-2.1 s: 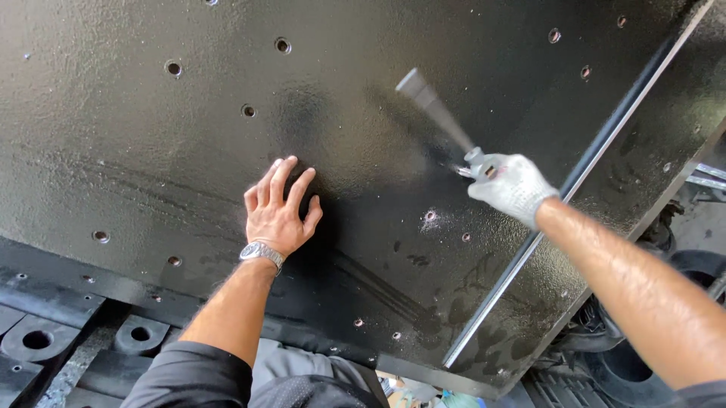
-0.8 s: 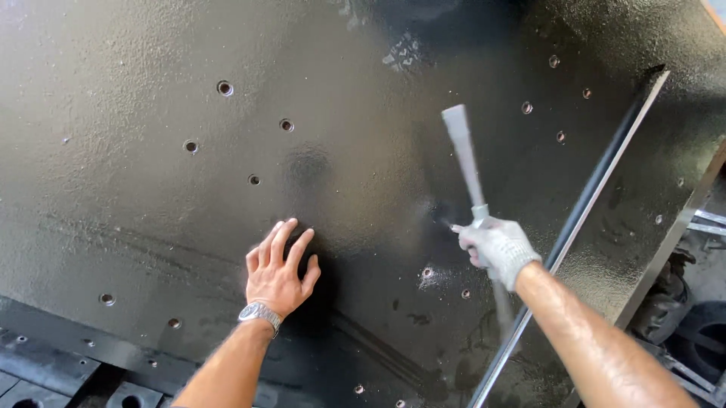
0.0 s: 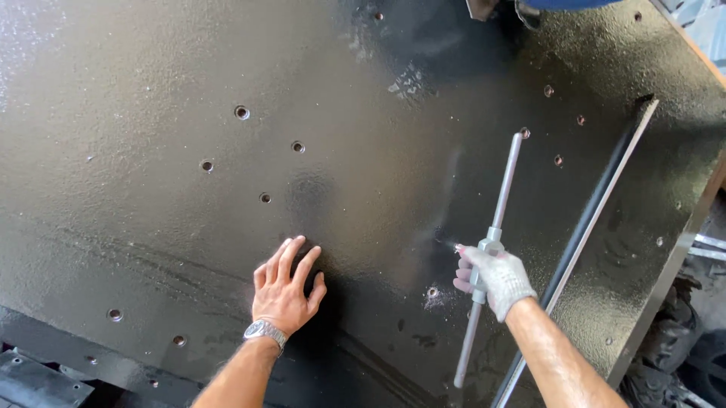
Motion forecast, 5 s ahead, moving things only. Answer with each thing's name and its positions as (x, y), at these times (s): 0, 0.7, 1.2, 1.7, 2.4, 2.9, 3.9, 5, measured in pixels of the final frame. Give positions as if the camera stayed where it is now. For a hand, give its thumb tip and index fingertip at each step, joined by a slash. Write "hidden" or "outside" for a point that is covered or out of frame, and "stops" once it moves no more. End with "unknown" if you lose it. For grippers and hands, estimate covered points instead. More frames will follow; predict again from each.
silver tap wrench: (488, 261) (480, 266) (488, 256) (488, 262) (491, 254) (492, 262) (484, 246) (476, 244)
right hand: (463, 249)/(468, 252) (471, 270)/(474, 260) (480, 223)/(506, 212) (527, 292)/(521, 315) (475, 163)/(485, 165) (530, 252)/(535, 285) (456, 136)/(470, 146) (387, 247)/(387, 277)

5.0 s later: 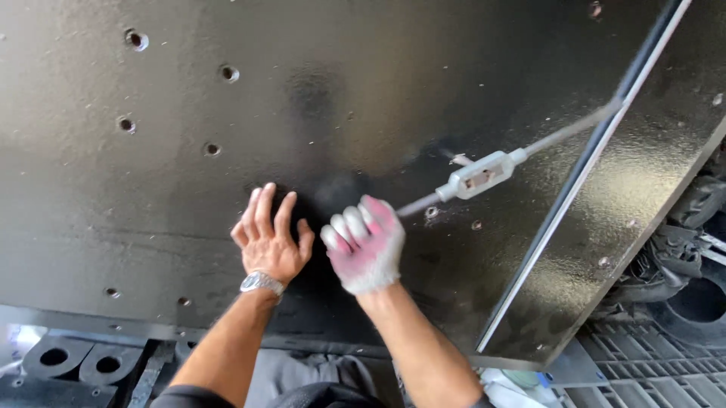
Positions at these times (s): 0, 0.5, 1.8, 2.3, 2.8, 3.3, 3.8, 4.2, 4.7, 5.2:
silver tap wrench: (482, 176) (488, 189) (495, 180) (499, 183) (478, 194) (480, 188) (527, 195) (562, 203) (551, 200) (550, 192)
right hand: (373, 195)/(378, 230) (411, 84)/(391, 128) (517, 167)/(529, 171) (526, 182)/(539, 191) (450, 216)/(477, 172) (481, 167)/(474, 174) (510, 215)/(507, 211) (544, 221)/(549, 216) (543, 220)/(534, 214) (544, 209)/(546, 203)

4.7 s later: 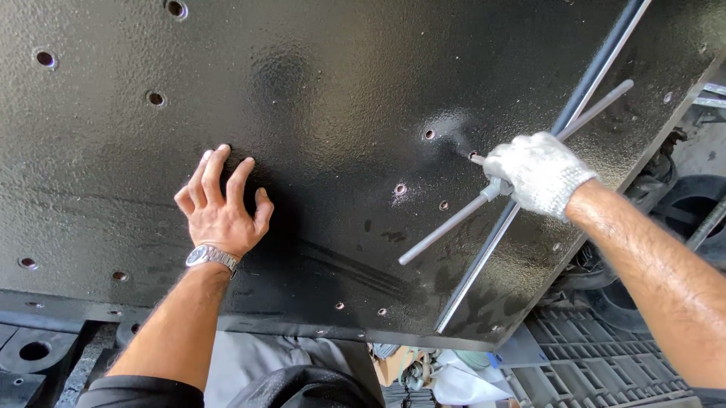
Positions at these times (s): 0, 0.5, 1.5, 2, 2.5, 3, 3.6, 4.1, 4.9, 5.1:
silver tap wrench: (517, 170) (517, 162) (514, 168) (512, 167) (501, 163) (517, 158) (515, 165) (517, 153) (511, 177) (511, 180)
right hand: (509, 190)/(501, 184) (510, 179)/(513, 173) (493, 154)/(499, 151) (508, 187)/(494, 148) (489, 181)/(489, 160) (494, 149)/(493, 153) (493, 164)/(496, 132) (490, 172)/(490, 158) (516, 157)/(541, 143) (514, 168)/(504, 142)

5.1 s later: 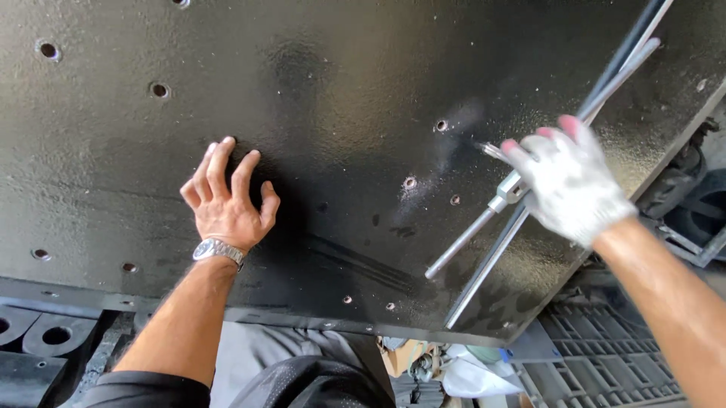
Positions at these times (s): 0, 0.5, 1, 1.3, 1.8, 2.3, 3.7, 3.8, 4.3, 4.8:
silver tap wrench: (524, 176) (520, 169) (535, 143) (536, 146) (512, 173) (533, 146) (528, 162) (525, 163) (528, 164) (528, 152)
right hand: (528, 162)/(518, 136) (504, 185)/(508, 160) (502, 156)/(507, 154) (504, 152)/(508, 148) (509, 178)/(494, 159) (502, 154)/(506, 143) (508, 145)/(504, 152) (509, 139)/(504, 147) (519, 179)/(512, 146) (501, 150)/(503, 157)

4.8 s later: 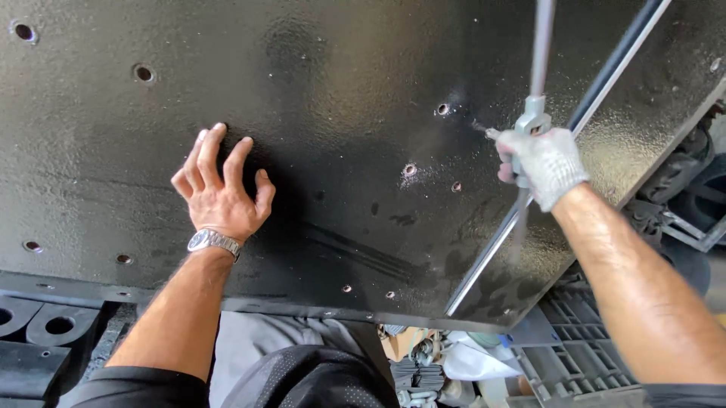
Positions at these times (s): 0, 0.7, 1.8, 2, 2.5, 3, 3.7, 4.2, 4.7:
silver tap wrench: (530, 138) (533, 138) (473, 147) (462, 147) (439, 132) (445, 142) (442, 134) (440, 129) (446, 131)
left hand: (260, 175)/(247, 141) (260, 176)/(248, 142) (333, 207)/(337, 187) (487, 263)/(484, 242) (494, 22)/outside (495, 279)/(507, 259) unknown
right hand: (501, 138)/(503, 145) (511, 139)/(507, 110) (558, 196)/(594, 192) (562, 199)/(598, 194) (560, 201)/(598, 196) (556, 201)/(593, 197) stops

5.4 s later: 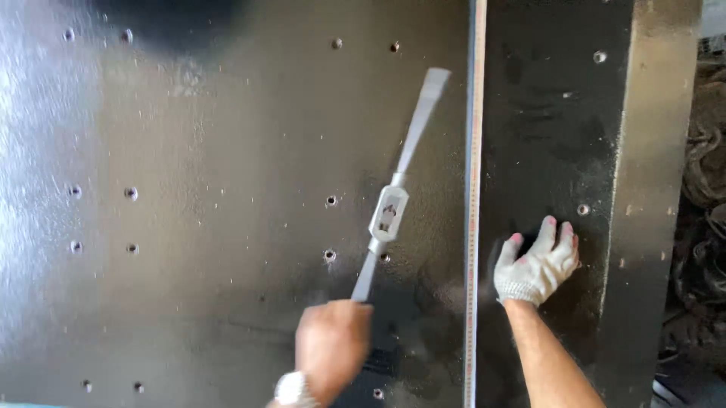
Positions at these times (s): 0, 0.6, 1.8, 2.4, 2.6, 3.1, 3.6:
silver tap wrench: (389, 213) (383, 205) (400, 198) (374, 208) (371, 213) (362, 211) (333, 326)
left hand: (365, 310)/(355, 321) (353, 168)/(363, 142) (458, 243)/(428, 241) (362, 190)/(428, 212) (370, 209)/(394, 231) (390, 239)/(372, 215) (348, 356)/(333, 322)
right hand: (515, 237)/(551, 221) (517, 239)/(556, 222) (516, 240)/(542, 232) (516, 238)/(553, 222) (515, 239)/(551, 223) (513, 238)/(550, 223) (507, 244)/(536, 229)

